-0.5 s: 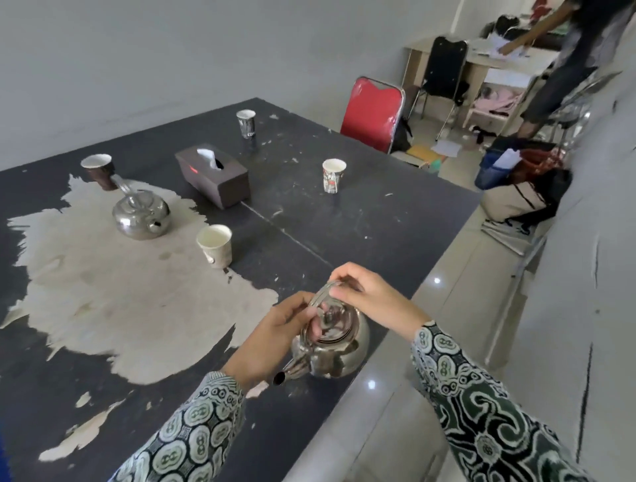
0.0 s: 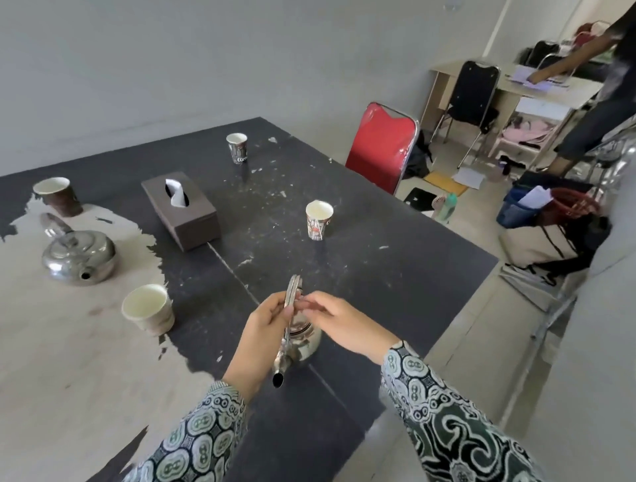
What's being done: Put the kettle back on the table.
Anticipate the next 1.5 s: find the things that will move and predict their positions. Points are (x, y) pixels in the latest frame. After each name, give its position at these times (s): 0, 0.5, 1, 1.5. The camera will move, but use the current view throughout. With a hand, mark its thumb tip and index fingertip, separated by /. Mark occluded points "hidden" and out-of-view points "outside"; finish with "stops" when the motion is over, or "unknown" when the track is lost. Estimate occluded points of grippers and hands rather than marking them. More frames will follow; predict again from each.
shiny steel kettle: (298, 336) (282, 218) (265, 174) (266, 171)
left hand: (291, 304)/(306, 293) (292, 192)/(306, 193) (271, 163)/(274, 164) (274, 195)/(271, 175)
right hand: (302, 307)/(291, 302) (279, 231)/(281, 219) (272, 186)/(264, 178) (273, 176)/(272, 173)

